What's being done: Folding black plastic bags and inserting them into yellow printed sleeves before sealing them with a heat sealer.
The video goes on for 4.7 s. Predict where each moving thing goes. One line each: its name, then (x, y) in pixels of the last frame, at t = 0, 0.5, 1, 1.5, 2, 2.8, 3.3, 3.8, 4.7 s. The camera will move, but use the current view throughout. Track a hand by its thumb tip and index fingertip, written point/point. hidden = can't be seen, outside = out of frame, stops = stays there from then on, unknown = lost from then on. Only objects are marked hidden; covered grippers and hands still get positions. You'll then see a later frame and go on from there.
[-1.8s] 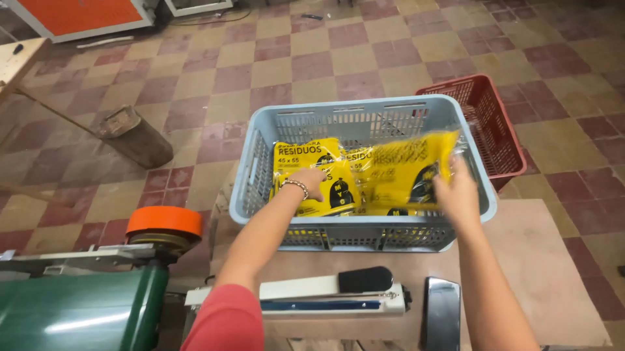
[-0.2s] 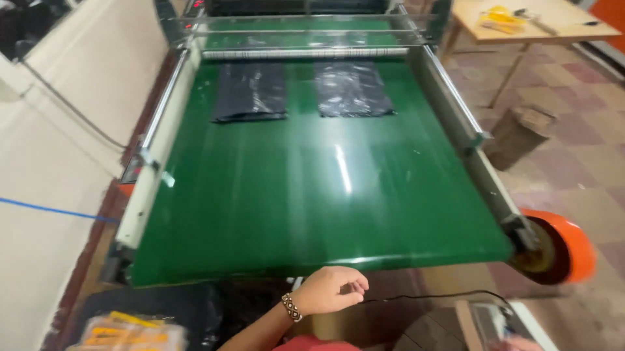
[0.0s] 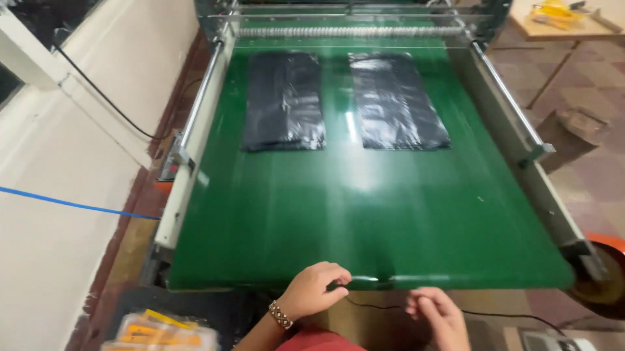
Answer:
stack of black plastic bags: (284, 101) (268, 168) (264, 172) (264, 176) (272, 175) (279, 177) (282, 182) (283, 180) (276, 179)
left hand: (344, 289)/(347, 285) (292, 173)/(282, 161) (307, 201)/(296, 177) (294, 265)/(296, 231) (255, 211)/(258, 208) (278, 212)/(273, 199) (264, 195)/(260, 191) (263, 198)/(259, 194) (303, 232)/(301, 209)
right hand: (424, 301)/(416, 297) (325, 254)/(322, 250) (325, 228)/(334, 235) (316, 220)/(326, 226) (315, 232)/(330, 232) (292, 206)/(291, 203) (307, 216)/(315, 216) (300, 205)/(308, 210) (323, 219)/(332, 230)

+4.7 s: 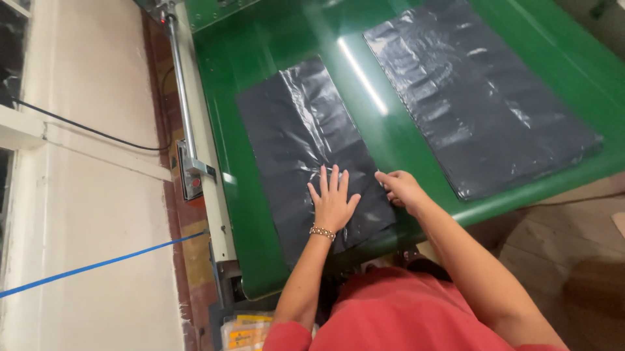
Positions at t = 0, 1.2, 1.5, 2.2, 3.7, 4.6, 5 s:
stack of black plastic bags: (311, 156) (310, 163) (315, 157) (322, 151) (333, 175) (347, 190) (342, 196)
left hand: (357, 196)/(346, 173) (359, 257)/(335, 219) (306, 255)/(308, 241) (290, 170)/(282, 164) (338, 171)/(324, 154) (309, 189)/(318, 200) (311, 185)/(303, 194)
right hand: (373, 174)/(385, 180) (359, 196)/(366, 178) (376, 195)/(373, 168) (333, 110)/(350, 101) (314, 178)/(313, 152) (370, 217)/(368, 219) (407, 191)/(404, 187)

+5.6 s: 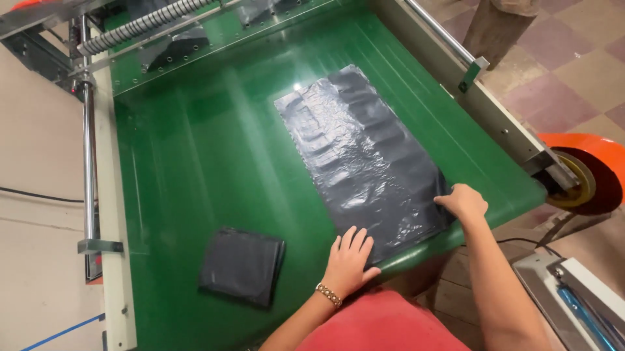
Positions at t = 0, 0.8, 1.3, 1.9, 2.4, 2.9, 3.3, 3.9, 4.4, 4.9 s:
stack of black plastic bags: (363, 164) (367, 161) (354, 163) (354, 167) (364, 181) (367, 187) (371, 185) (361, 192) (376, 203) (390, 197)
left hand: (378, 271)/(370, 240) (359, 252)/(359, 247) (319, 175)/(314, 174) (312, 176)/(311, 175) (309, 175)/(307, 176) (300, 188)/(306, 192) (328, 169)/(325, 167) (355, 241)/(342, 209) (379, 215)/(375, 222) (358, 185)/(344, 195)
right hand: (435, 199)/(453, 203) (451, 184)/(449, 177) (399, 133)/(407, 140) (368, 127)/(383, 119) (391, 130)/(384, 126) (421, 174)/(420, 174) (402, 158)/(387, 154) (388, 179)/(383, 159) (399, 248)/(377, 242) (417, 208)/(413, 210)

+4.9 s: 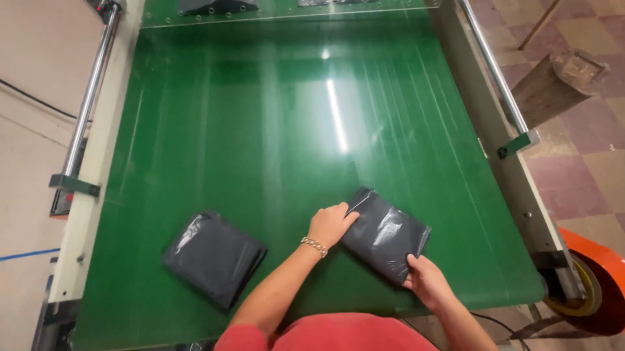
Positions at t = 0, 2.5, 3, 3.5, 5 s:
stack of black plastic bags: (384, 235) hidden hidden (356, 293) (312, 294)
yellow printed sleeve: hidden outside outside (245, 208) (325, 200)
left hand: (357, 214)/(340, 219) outside outside (266, 230)/(263, 235) (347, 246)/(340, 246)

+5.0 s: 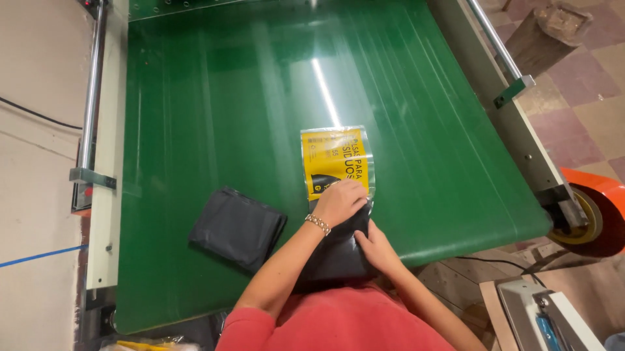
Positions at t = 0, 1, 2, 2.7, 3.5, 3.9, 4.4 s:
stack of black plastic bags: (237, 229) (237, 229) (237, 229) (237, 229) (233, 265) (260, 246) (261, 247)
stack of black plastic bags: (337, 249) (341, 246) (353, 257) hidden hidden hidden hidden
yellow printed sleeve: (336, 166) (335, 166) (343, 207) (349, 181) (352, 197) stops
left hand: (366, 199)/(360, 201) (371, 199)/(372, 199) (313, 251)/(311, 256) (294, 233)/(296, 241) (188, 305)/(184, 307) outside outside
right hand: (356, 232)/(357, 215) (355, 230)/(360, 227) (386, 236)/(392, 244) (411, 174)/(412, 184) (252, 235)/(252, 222) (260, 235)/(265, 226) (262, 237)/(267, 228)

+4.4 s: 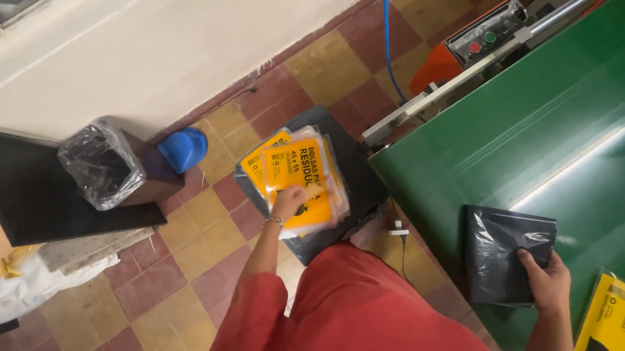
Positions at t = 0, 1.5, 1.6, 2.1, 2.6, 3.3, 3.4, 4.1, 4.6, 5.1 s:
stack of black plastic bags: (510, 255) (363, 237) (405, 247) outside (537, 349) (502, 305) (502, 305) (506, 301) (479, 314) hidden
yellow printed sleeve: (298, 183) (363, 148) (428, 147) (572, 230) (568, 231) (570, 234) (575, 235) (577, 244) (530, 286) outside
left hand: (304, 192)/(301, 199) (387, 167)/(391, 168) (471, 177)/(469, 179) (570, 280)/(561, 275) (544, 274)/(540, 268) (565, 287)/(558, 282) (570, 288)/(565, 284) (507, 249)/(500, 240) (460, 289)/(466, 289) outside
right hand: (523, 253)/(527, 252) (377, 224)/(385, 211) (424, 248)/(432, 235) outside outside (541, 311)/(545, 301) (538, 308)/(545, 299) (573, 307)/(578, 313) (526, 350)/(531, 350) outside

